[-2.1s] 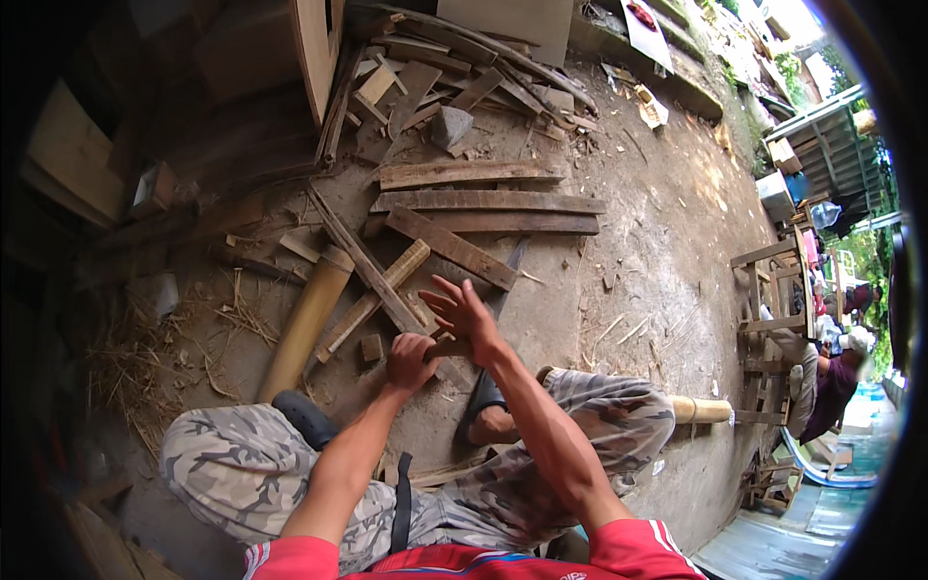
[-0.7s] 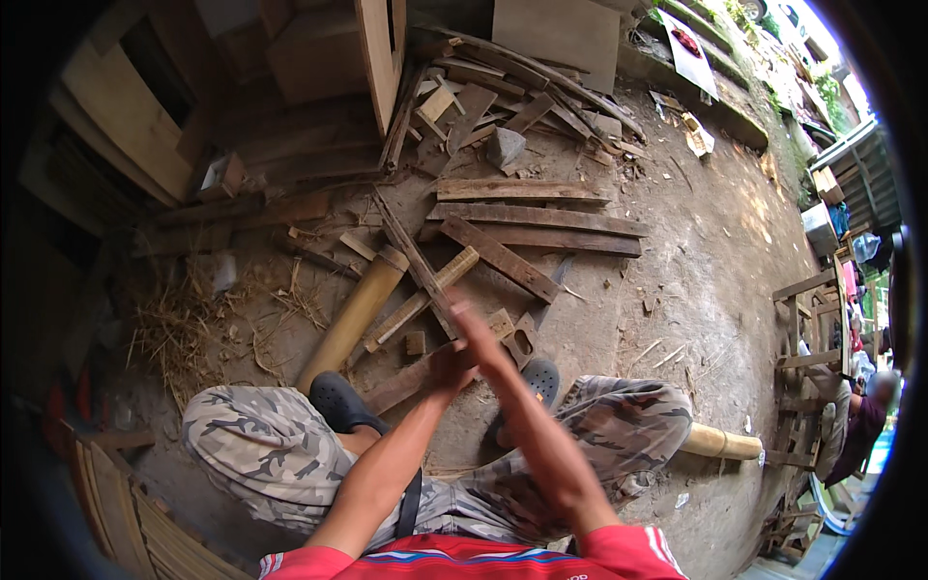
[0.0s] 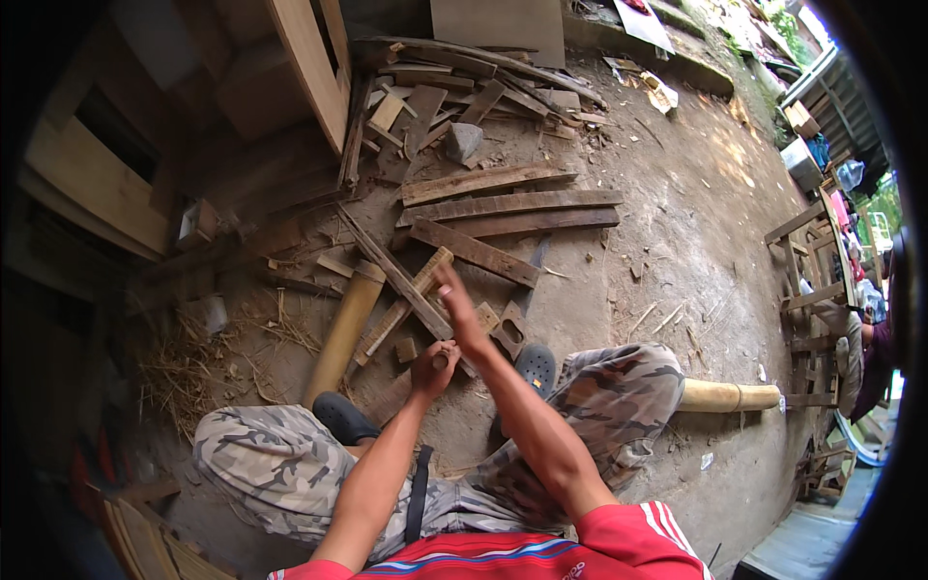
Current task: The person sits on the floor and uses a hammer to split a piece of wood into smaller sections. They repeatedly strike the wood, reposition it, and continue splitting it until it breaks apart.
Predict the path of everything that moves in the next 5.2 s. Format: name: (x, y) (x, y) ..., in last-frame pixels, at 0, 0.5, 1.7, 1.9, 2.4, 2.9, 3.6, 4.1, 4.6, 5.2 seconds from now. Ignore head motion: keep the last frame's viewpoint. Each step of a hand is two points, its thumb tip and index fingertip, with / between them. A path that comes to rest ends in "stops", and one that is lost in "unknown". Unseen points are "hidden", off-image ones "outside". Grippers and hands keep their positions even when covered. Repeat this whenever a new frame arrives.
claw hammer with wooden handle: (439, 360) (433, 363) (433, 363) (436, 358) (458, 339) (454, 340) (451, 348) (449, 349) (416, 370) (381, 392)
thin pointed wooden strip: (403, 286) (403, 286) (409, 289) (411, 290) (413, 309) (403, 308) (408, 303) (397, 301) (397, 301) (405, 311)
left hand: (458, 349)/(452, 347) (450, 357)/(448, 350) (452, 356)/(445, 349) (453, 352)/(449, 348) (458, 350)/(452, 346) (456, 351)/(454, 346) (456, 356)/(453, 349) (457, 355)/(454, 342) (409, 378)/(409, 370) (384, 381)/(389, 381)
right hand: (449, 285)/(449, 258) (436, 299)/(435, 265) (475, 364)/(490, 354) (467, 369)/(481, 358) (463, 378)/(462, 373) (469, 370)/(469, 367) (469, 376)/(469, 374) (506, 302)/(503, 305) (364, 358)/(358, 339) (437, 394)/(438, 402)

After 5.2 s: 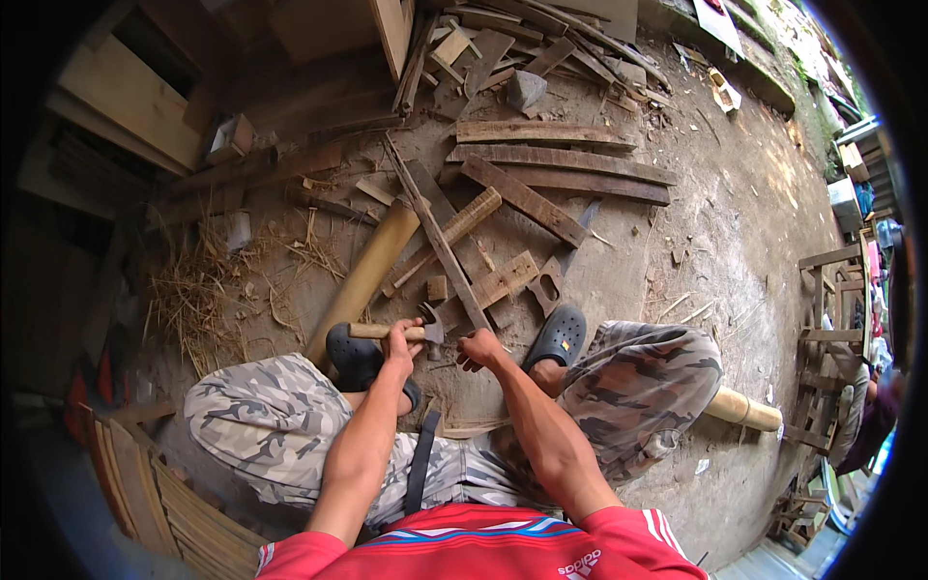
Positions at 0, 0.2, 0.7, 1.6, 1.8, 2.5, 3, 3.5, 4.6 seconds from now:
claw hammer with wooden handle: (402, 332) (392, 332) (422, 335) (483, 342) (513, 350) (498, 357) (505, 335) (524, 296) (493, 266)
thin pointed wooden strip: (442, 249) (438, 239) (438, 241) (436, 239) (441, 249) (437, 250) (428, 236) (437, 242) (417, 226)
long wide wooden plank: (439, 319) (439, 319) (439, 319) (426, 328) (436, 325) (432, 330) (427, 336) (432, 334) (440, 318)
left hand: (407, 321)/(411, 322) (394, 319)/(400, 320) (437, 329)/(443, 336) (428, 353)/(413, 321) (443, 348)/(424, 316) (433, 336)/(423, 332) (427, 357)/(423, 325) (453, 357)/(438, 341) (456, 272)/(449, 272)
right hand: (459, 343)/(459, 351) (465, 330)/(465, 338) (480, 311)/(488, 318) (477, 293)/(477, 312) (518, 296)/(518, 312) (464, 335)/(481, 329) (480, 316)/(489, 309) (508, 260)/(517, 276) (511, 199)/(510, 226)

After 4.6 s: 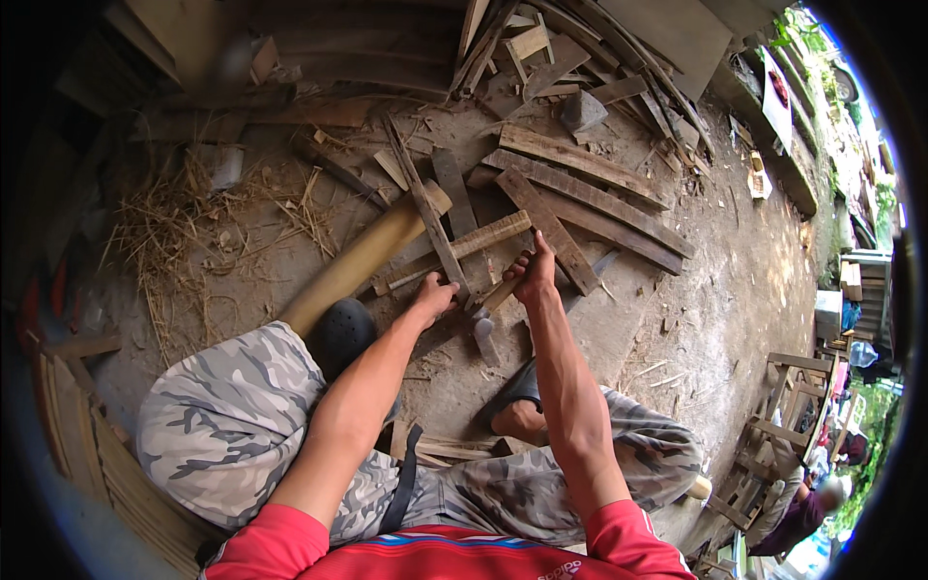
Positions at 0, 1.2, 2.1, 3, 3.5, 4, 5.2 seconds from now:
claw hammer with wooden handle: (502, 293) (495, 279) (488, 279) (481, 286) (407, 335) (486, 292) (471, 287)
thin pointed wooden strip: (434, 225) (445, 252) stops
left hand: (458, 283)/(449, 279) (446, 304)/(431, 284) (445, 369)/(414, 321) (445, 370)/(419, 320) (448, 358)/(415, 312) (450, 346)/(431, 313) (445, 324)/(416, 301)
right hand: (542, 229)/(532, 257) (551, 242)/(533, 254) (544, 231)/(524, 244) (492, 215)/(491, 243) (403, 295)/(415, 307) (520, 239)/(514, 251) (473, 242)/(477, 258)

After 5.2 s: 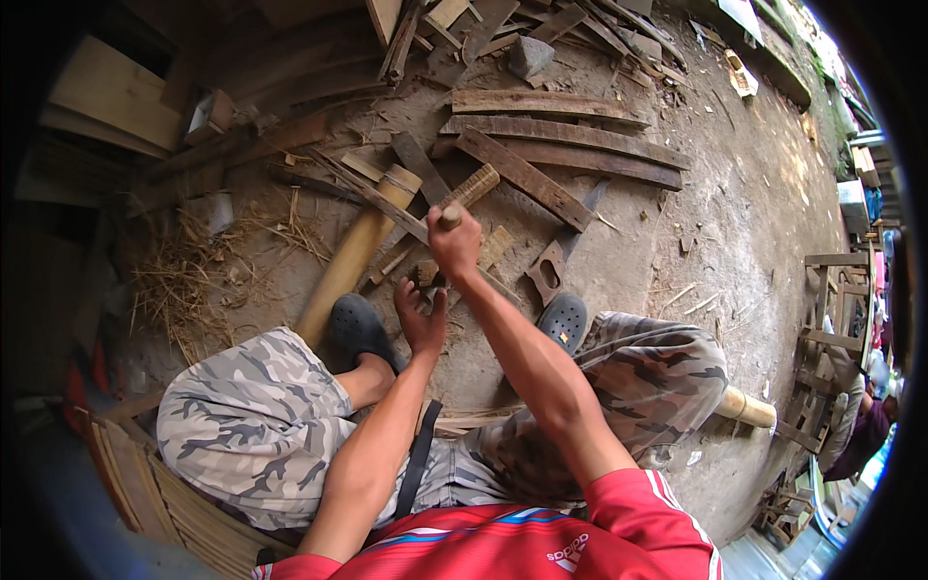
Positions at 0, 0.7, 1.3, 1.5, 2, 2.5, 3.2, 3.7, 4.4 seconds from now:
claw hammer with wooden handle: (445, 249) (456, 242) (450, 238) (453, 254) (427, 293) (419, 271) (443, 243) (466, 226) (454, 260)
left hand: (440, 294)/(407, 280) (453, 271)/(444, 265) (455, 269)/(442, 262) (456, 280)/(444, 269) (442, 305)/(428, 284) (438, 277)/(429, 279) (448, 263)/(441, 259) (459, 254)/(452, 242) (457, 266)/(447, 264)
right hand: (432, 206)/(443, 221) (461, 181)/(463, 198) (442, 182)/(447, 197) (439, 208)/(448, 227) (408, 277)/(422, 286) (483, 288)/(505, 270) (482, 300)/(497, 285) (475, 304)/(492, 290) (476, 306)/(491, 294)

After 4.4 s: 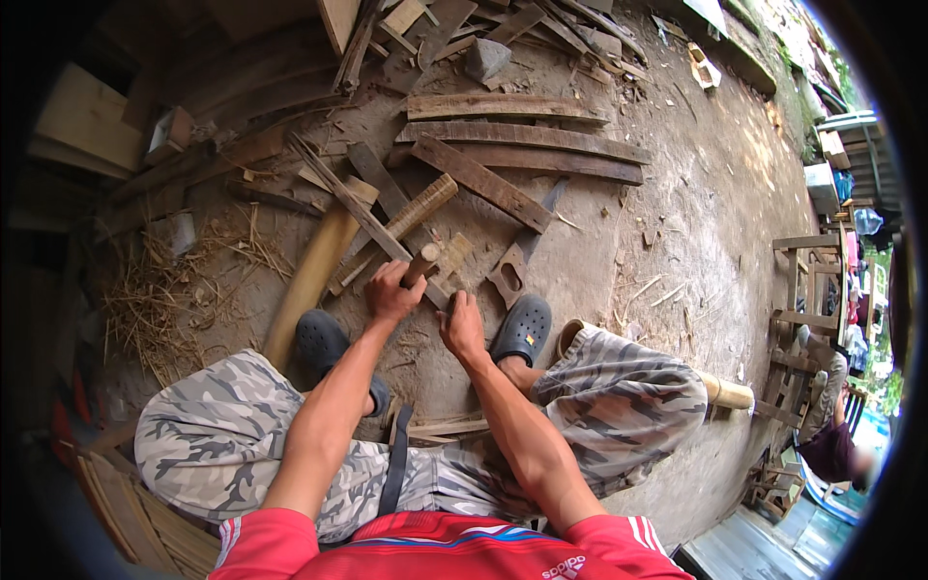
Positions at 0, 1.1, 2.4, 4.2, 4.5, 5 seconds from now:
claw hammer with wooden handle: (416, 270) (402, 254) (414, 292) (322, 303) (346, 308) (343, 325)
thin pointed wooden strip: (374, 226) (368, 230) (355, 224) (358, 229) (367, 226) (379, 230)
left hand: (420, 276)/(410, 274) (419, 267)/(410, 269) (421, 276)/(411, 278) (337, 287)/(342, 294) (372, 308)/(374, 315) (364, 325)/(365, 336)
right hand: (442, 314)/(456, 300) (442, 311)/(455, 297) (435, 195)/(428, 165) (423, 287)/(424, 290) (411, 289)/(413, 299) (399, 319)/(403, 327)

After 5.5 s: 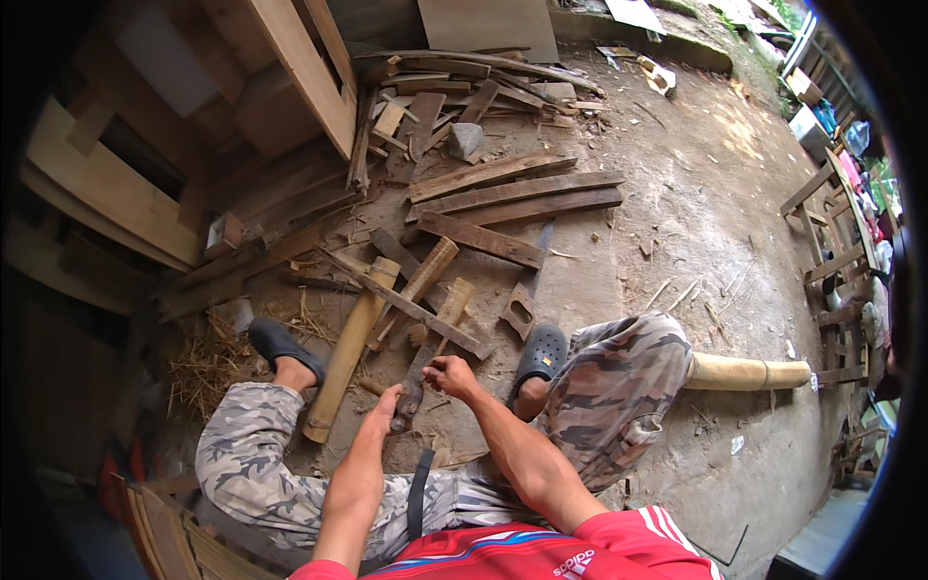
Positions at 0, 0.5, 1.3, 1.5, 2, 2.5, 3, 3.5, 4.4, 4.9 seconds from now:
claw hammer with wooden handle: (389, 397) (419, 381) (391, 394) (394, 388) (435, 375) (476, 396) (488, 358) (499, 359) (497, 337) (497, 337)
thin pointed wooden strip: (407, 306) (407, 306) (407, 306) (407, 306) (407, 306) (407, 306) (407, 306) (407, 306) (415, 261) (435, 232)
long wide wooden plank: (418, 371) (418, 371) (418, 371) (418, 371) (418, 371) (418, 371) (418, 371) (419, 389) (402, 357) (404, 332)
left hand: (405, 386)/(413, 397) (437, 379)/(446, 395) (409, 377)/(425, 383) (419, 373)/(425, 387) (469, 389)/(461, 391) (496, 409)/(496, 396) (428, 383)/(426, 388) (397, 399)/(417, 400) (386, 354)/(395, 356) (378, 340)/(387, 339)
right hand: (425, 368)/(427, 372) (456, 351)/(455, 353) (467, 396)/(468, 399) (474, 384)/(476, 386) (421, 353)/(431, 327) (483, 397)/(500, 383) (507, 365)/(508, 363) (514, 356)/(525, 347) (495, 274)/(501, 260) (522, 221)/(525, 226)

